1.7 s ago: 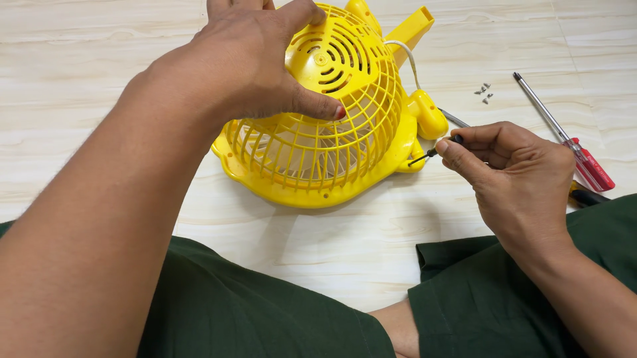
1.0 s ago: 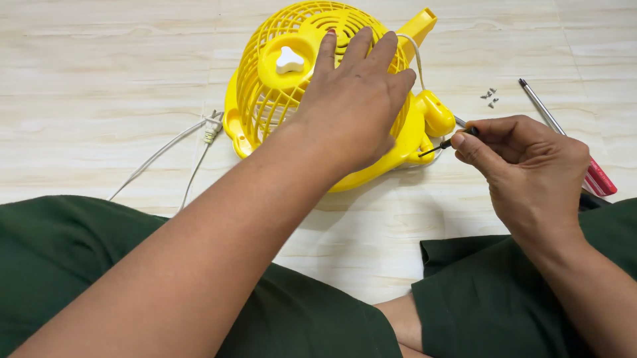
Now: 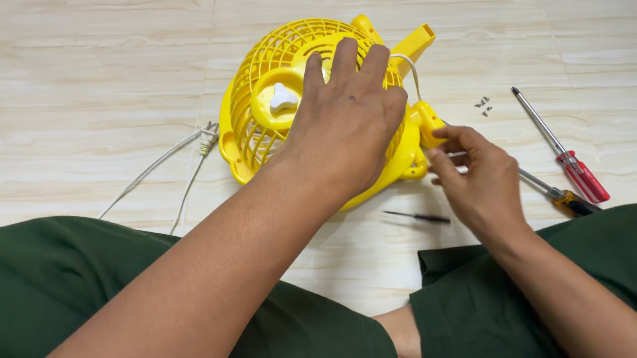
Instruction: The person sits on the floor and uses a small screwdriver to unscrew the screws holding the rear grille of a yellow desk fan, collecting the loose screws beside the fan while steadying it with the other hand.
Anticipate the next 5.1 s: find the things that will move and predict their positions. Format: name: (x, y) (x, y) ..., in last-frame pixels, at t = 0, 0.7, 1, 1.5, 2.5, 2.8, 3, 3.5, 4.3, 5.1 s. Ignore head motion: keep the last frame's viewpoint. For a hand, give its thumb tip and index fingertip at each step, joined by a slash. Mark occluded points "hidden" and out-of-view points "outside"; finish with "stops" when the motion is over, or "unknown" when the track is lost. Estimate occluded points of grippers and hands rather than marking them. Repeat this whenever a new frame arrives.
small black screwdriver: (418, 217) (442, 225) (446, 180) (444, 145) (439, 142) (436, 144) (439, 142) (437, 144) (427, 140) (439, 137)
left hand: (382, 124)/(390, 109) (419, 233)/(426, 215) (441, 195)/(427, 180) (409, 174)/(414, 176) (406, 172)/(416, 171) (407, 171)/(416, 170) (408, 171)/(416, 170) (408, 171)/(417, 170) (403, 161)/(415, 167) (427, 126)/(426, 106)
right hand: (434, 157)/(439, 139) (435, 234)/(440, 222) (470, 162)/(461, 156) (456, 131)/(461, 119) (450, 134)/(457, 117) (445, 134)/(453, 116) (450, 131)/(458, 113) (447, 133)/(454, 116) (427, 119)/(432, 118) (441, 137)/(440, 128)

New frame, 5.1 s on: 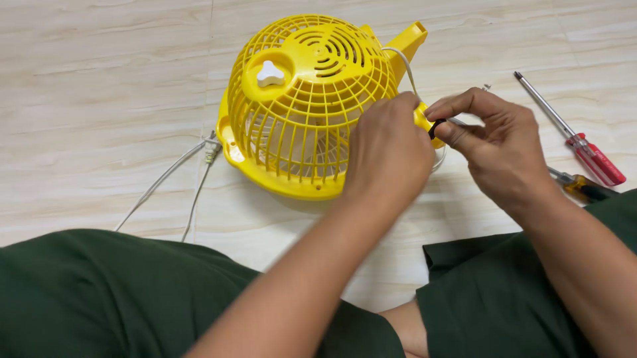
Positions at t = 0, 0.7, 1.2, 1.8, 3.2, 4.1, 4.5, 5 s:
small black screwdriver: (434, 129) (428, 132) (419, 144) (422, 142) (389, 74) (266, 52) (257, 51) (269, 59)
small metal screw: hidden hidden hidden hidden (401, 175) (469, 113) (492, 92) (483, 98)
left hand: (420, 119)/(419, 98) (434, 141)/(420, 142) (427, 155)/(425, 155) (424, 157)/(425, 151) (408, 75)/(404, 73) (273, 31)/(270, 37) (271, 24)/(269, 30) (280, 36)/(274, 42)
right hand: (439, 128)/(436, 120) (430, 137)/(439, 122) (432, 147)/(418, 133) (437, 150)/(415, 134) (404, 174)/(405, 160) (429, 139)/(434, 131) (500, 80)/(504, 85) (443, 146)/(451, 144)

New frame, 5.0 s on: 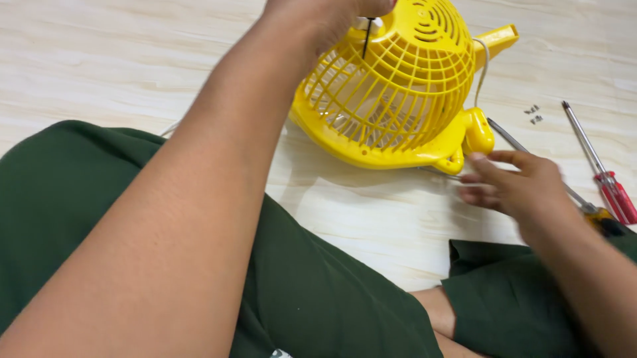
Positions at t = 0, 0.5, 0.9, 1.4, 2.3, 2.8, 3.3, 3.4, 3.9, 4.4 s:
small black screwdriver: (369, 26) (478, 65) (459, 130) (443, 134) (422, 160) (407, 160) (424, 153) stops
left hand: (395, 5)/(377, 10) (477, 84)/(456, 67) (419, 163)/(387, 151) (391, 157)/(378, 161) (384, 172)/(376, 176) (382, 171)/(376, 174) (387, 167)/(379, 172) (385, 167)/(378, 172) (387, 169)/(376, 172) (369, 96)/(346, 27)
right hand: (484, 159)/(487, 160) (529, 100)/(511, 93) (483, 119)/(481, 109) (459, 128)/(465, 120) (425, 159)/(440, 154) (430, 171)/(411, 155) (432, 149)/(442, 139) (439, 148)/(441, 138) (434, 154)/(440, 135) (444, 145)/(443, 135)

